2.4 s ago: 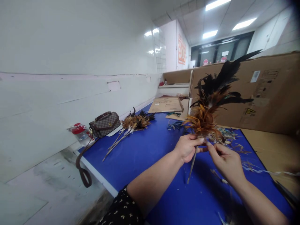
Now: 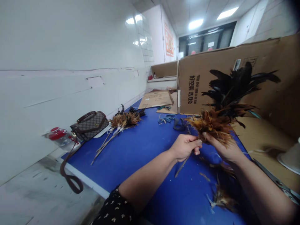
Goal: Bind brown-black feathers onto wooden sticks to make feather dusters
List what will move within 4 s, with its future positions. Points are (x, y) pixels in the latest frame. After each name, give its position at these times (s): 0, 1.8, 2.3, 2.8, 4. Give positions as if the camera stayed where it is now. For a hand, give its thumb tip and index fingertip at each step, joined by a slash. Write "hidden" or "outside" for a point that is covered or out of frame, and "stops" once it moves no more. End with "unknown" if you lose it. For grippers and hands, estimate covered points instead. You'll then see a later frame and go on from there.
brown-black feather duster on a wooden stick: (215, 122) (229, 144) (228, 149) stops
left hand: (206, 141)/(201, 147) (201, 149)/(203, 151) (203, 153)/(204, 156) stops

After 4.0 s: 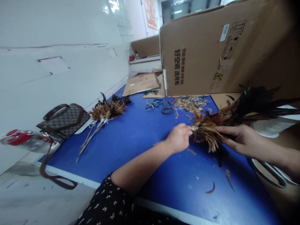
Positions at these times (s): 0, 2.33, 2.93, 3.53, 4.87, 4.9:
brown-black feather duster on a wooden stick: (211, 125) (160, 77) (153, 78) (162, 72) (211, 114) (210, 115)
white binding string: hidden (218, 115) (214, 112) (206, 115) hidden hidden
left hand: (190, 132)/(191, 135) (160, 93)/(156, 102) (152, 92)/(150, 101) (163, 93)/(158, 103) (196, 128)/(194, 136) (195, 128)/(194, 136)

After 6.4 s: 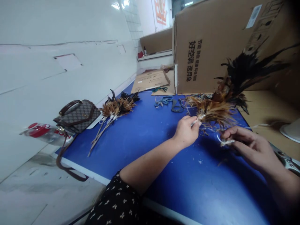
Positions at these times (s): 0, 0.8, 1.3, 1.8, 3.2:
brown-black feather duster on a wooden stick: (217, 106) (224, 101) (214, 102) hidden (219, 107)
white binding string: (255, 127) (251, 128) (245, 129) (243, 130) (263, 126)
left hand: (201, 123)/(201, 125) (219, 127)/(212, 132) (217, 125)/(202, 127) unknown
right hand: (225, 139)/(224, 139) (217, 133)/(225, 145) (217, 133)/(224, 146) (219, 133)/(226, 146) unknown

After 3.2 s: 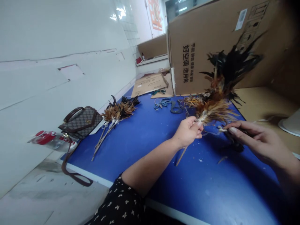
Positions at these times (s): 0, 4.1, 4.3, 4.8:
brown-black feather duster on a wooden stick: (213, 105) (176, 88) (177, 91) (191, 94)
small tuft of brown-black feathers: hidden (232, 138) (232, 138) (221, 127)
white binding string: (255, 121) (231, 120) (236, 123) (250, 122)
left hand: (207, 120)/(199, 126) (181, 106)/(175, 109) (182, 105)/(176, 109) (193, 111)/(187, 115)

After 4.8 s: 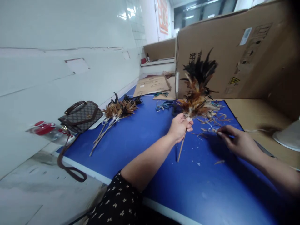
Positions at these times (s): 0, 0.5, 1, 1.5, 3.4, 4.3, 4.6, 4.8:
brown-black feather duster on a wooden stick: (195, 100) (220, 112) (222, 113) (219, 113) (215, 107) (211, 103) (209, 109) (212, 109)
small tuft of brown-black feathers: (220, 133) (209, 125) (211, 126) (210, 125) hidden hidden hidden hidden
white binding string: (248, 131) (256, 131) hidden hidden (210, 130) (238, 133) (237, 135) (235, 134)
left hand: (196, 116)/(189, 119) (214, 133)/(206, 137) (216, 138)/(209, 139) unknown
right hand: (218, 133)/(217, 134) (215, 132)/(206, 135) stops

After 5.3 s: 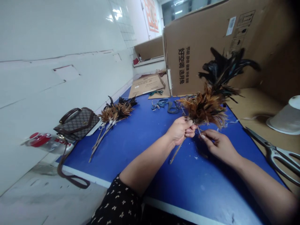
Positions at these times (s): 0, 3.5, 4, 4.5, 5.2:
brown-black feather duster on a wooden stick: (206, 106) (208, 97) (210, 102) (210, 104) (204, 107)
left hand: (200, 121)/(192, 123) (197, 116)/(188, 118) (200, 119)/(190, 120) (199, 124)/(195, 123) (193, 123)/(192, 123)

